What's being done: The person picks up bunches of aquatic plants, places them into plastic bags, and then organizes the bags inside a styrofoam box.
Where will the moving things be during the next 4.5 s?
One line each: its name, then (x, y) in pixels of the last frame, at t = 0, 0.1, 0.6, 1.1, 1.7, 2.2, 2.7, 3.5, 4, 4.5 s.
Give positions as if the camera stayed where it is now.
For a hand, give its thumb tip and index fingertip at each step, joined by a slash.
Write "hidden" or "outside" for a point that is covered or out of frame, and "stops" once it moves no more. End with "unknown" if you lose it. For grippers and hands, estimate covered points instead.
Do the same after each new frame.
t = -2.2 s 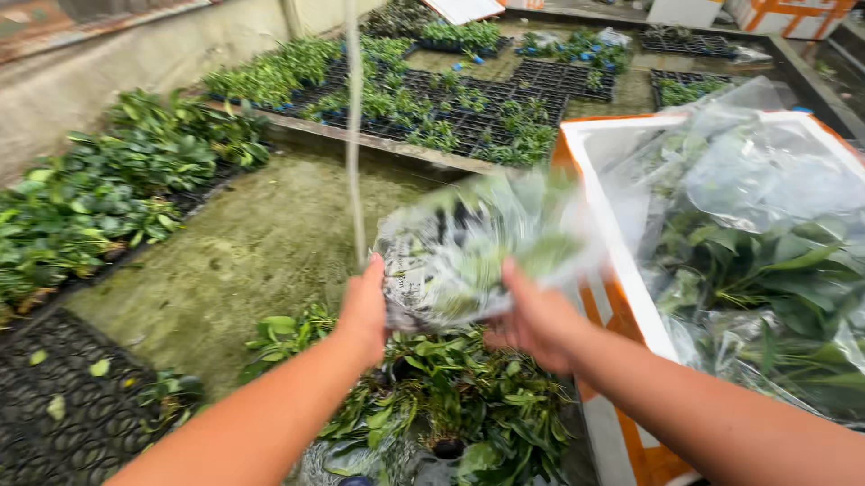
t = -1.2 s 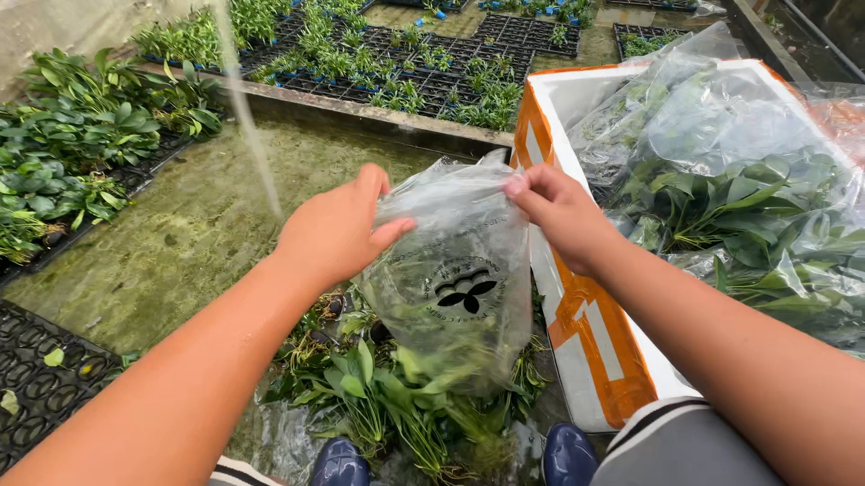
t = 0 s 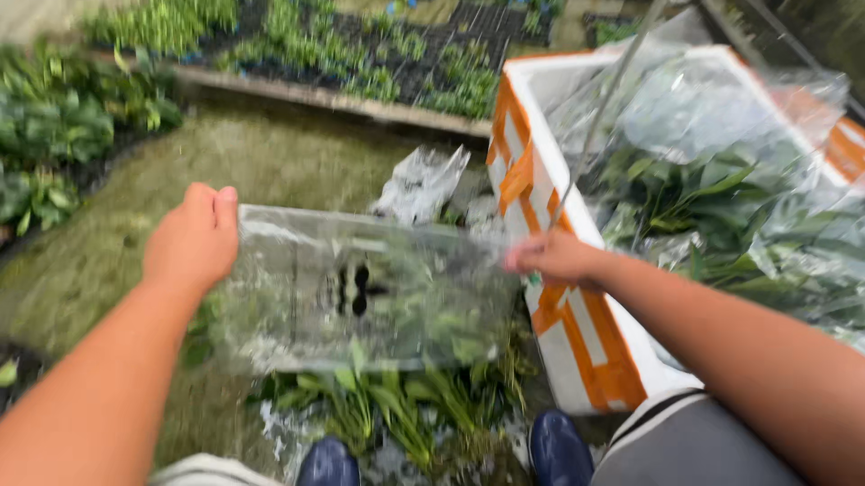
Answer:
clear plastic plant bag: (365, 290) (362, 293) (347, 330) (164, 410) outside (215, 477) hidden hidden hidden hidden
clear plastic plant bag: hidden hidden hidden hidden hidden hidden (694, 183) (689, 174) (476, 224) (434, 257)
left hand: (233, 188)/(223, 219) (230, 221)/(219, 233) (234, 317)/(229, 320) (87, 423)/(102, 410) outside (251, 383)/(239, 389) (654, 262)/(652, 271) (649, 141)/(628, 188) (415, 180)/(410, 201) (433, 184)/(422, 152)
right hand: (511, 269)/(505, 277) (501, 255)/(492, 258) (419, 242)/(415, 249) (111, 299)/(101, 304) (208, 432)/(187, 419) (338, 331)/(333, 323) (633, 204)/(626, 196) (684, 179)/(673, 178) (494, 230)/(506, 174) (456, 187)/(453, 183)

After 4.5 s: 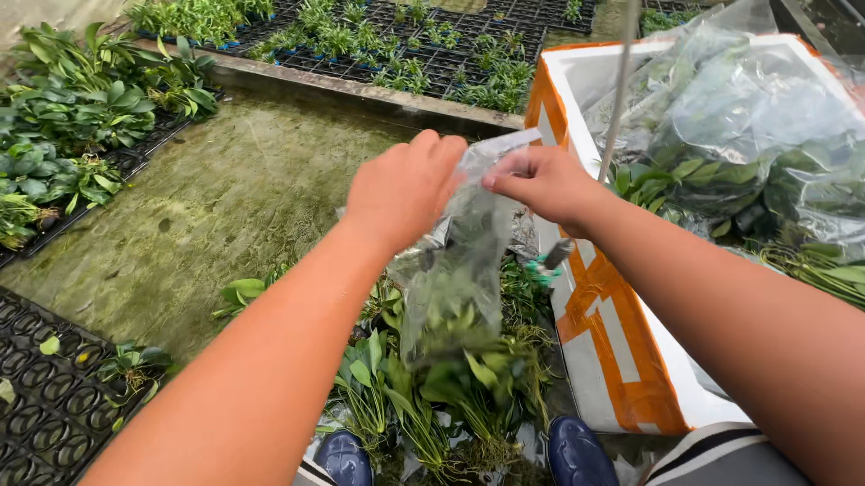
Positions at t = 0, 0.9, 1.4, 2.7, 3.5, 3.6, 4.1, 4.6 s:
clear plastic plant bag: (459, 263) outside outside hidden hidden hidden (152, 451) (152, 451)
clear plastic plant bag: hidden hidden hidden (688, 151) (683, 142) (692, 141) (519, 171) (413, 291)
left hand: (462, 185)/(452, 150) outside outside (672, 192)/(636, 190) (644, 197)/(640, 206) (626, 173)/(639, 156) (461, 143)/(453, 185) (419, 244)/(406, 254)
right hand: (487, 188)/(484, 184) (140, 367)/(167, 344) outside/(190, 480) (664, 193)/(714, 181) (685, 141)/(716, 157) (700, 126)/(722, 136) (598, 107)/(566, 137) (450, 271)/(443, 200)

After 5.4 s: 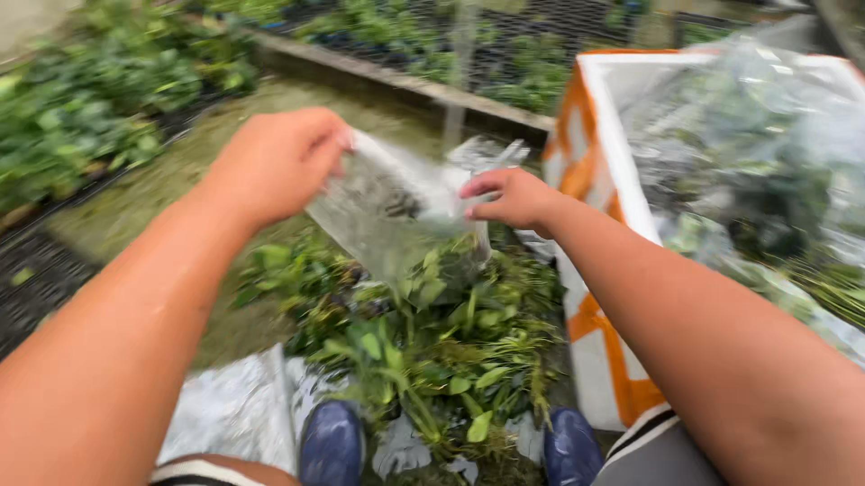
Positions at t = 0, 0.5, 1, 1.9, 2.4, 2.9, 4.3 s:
clear plastic plant bag: (399, 216) outside outside hidden hidden hidden hidden
clear plastic plant bag: hidden hidden hidden hidden (725, 303) (768, 334) (744, 337)
styrofoam box with orange tape: (710, 229) (710, 229) (710, 229) (710, 229) (712, 250) (732, 239) (732, 239)
left hand: (348, 148)/(347, 167) outside unknown
right hand: (464, 212)/(461, 187) (207, 325)/(221, 327) (215, 449)/(201, 423) (528, 325)/(511, 329) (761, 408)/(761, 352) (807, 322)/(793, 317) (768, 361)/(810, 321)

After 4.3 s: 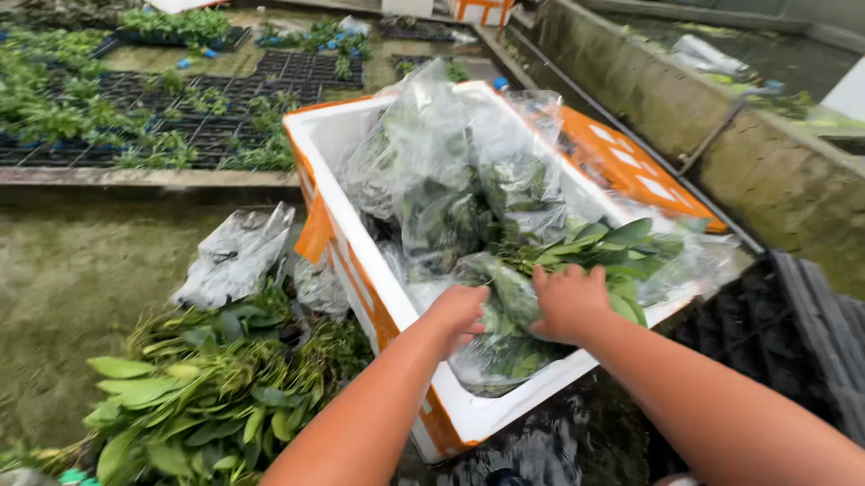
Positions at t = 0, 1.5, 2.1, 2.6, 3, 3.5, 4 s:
clear plastic plant bag: (507, 317) (245, 374) (39, 338) outside outside outside outside
left hand: (485, 289)/(471, 297) (150, 268)/(158, 281) outside outside outside outside outside
right hand: (523, 333)/(536, 285) (296, 333)/(310, 286) (232, 348)/(232, 349) outside outside outside outside

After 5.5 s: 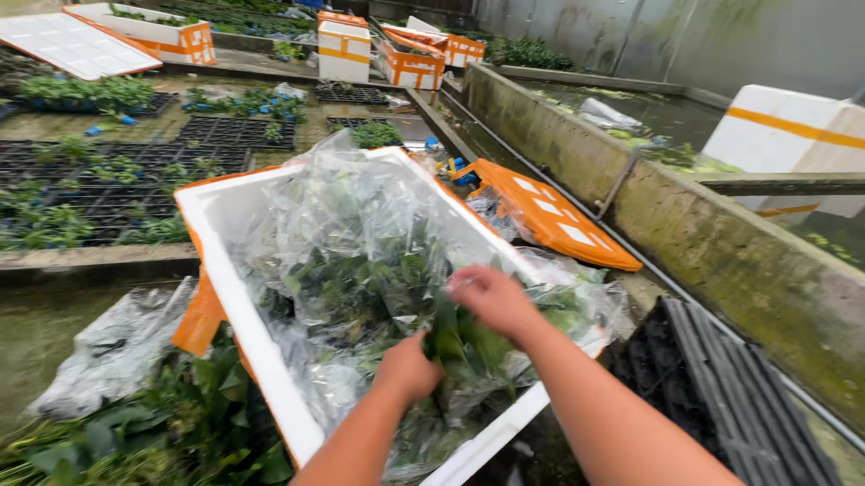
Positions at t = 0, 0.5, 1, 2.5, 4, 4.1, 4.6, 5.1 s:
clear plastic plant bag: hidden (461, 337) (414, 321) outside hidden outside stops
clear plastic plant bag: hidden (367, 428) (367, 428) (367, 428) (367, 428) (367, 428) (367, 428) (398, 403)
loose bunch of green plants: (459, 344) (187, 363) (188, 450) hidden hidden hidden hidden hidden
left hand: (435, 359)/(432, 354) (218, 346)/(199, 374) (294, 350)/(294, 363) outside unknown
right hand: (450, 300)/(448, 298) (444, 321)/(475, 292) (392, 314)/(427, 281) outside/(46, 458) outside outside (296, 352)/(306, 347) (438, 426)/(429, 370)

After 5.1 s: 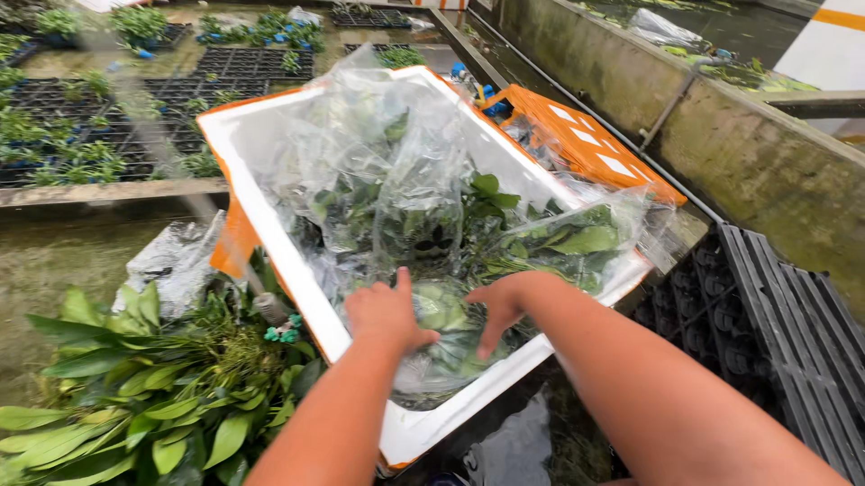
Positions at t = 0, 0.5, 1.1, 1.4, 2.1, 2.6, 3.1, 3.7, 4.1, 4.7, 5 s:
clear plastic plant bag: (439, 324) (427, 259) (157, 278) (138, 428) outside outside outside outside outside outside hidden
left hand: (438, 330)/(407, 272) (392, 224)/(384, 224) (82, 294)/(121, 307) (30, 385)/(26, 406) outside unknown
right hand: (478, 347)/(466, 297) (443, 280)/(448, 260) (224, 215)/(249, 240) (244, 425)/(281, 397) outside/(208, 441) outside outside outside outside (200, 366)/(206, 340) (449, 275)/(457, 250)

